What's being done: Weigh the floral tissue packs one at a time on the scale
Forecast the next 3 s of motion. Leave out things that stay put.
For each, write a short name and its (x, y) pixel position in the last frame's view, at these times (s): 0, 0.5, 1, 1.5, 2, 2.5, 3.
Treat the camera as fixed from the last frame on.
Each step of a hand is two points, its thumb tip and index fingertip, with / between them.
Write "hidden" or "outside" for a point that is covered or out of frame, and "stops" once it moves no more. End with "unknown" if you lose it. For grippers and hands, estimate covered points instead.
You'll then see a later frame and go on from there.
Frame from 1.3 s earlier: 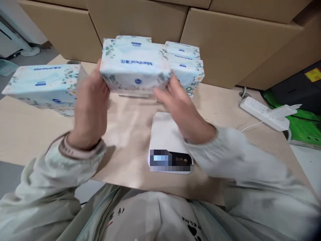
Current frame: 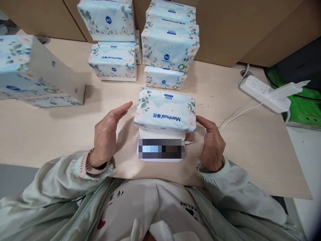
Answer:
floral tissue pack: (166, 110) (166, 110) (166, 110) (223, 98) (223, 77) stops
floral tissue pack: (113, 61) (113, 61) (113, 61) (113, 61) (113, 61) (113, 61) (161, 107)
left hand: (112, 113)/(130, 106) (107, 112)/(126, 107) (108, 110)/(125, 108) (202, 100)/(204, 106) (111, 40)/(118, 49) (93, 49)/(101, 64) unknown
right hand: (205, 133)/(197, 117) (205, 133)/(197, 118) (205, 133)/(197, 117) (213, 116)/(245, 93) (240, 84)/(240, 79) unknown

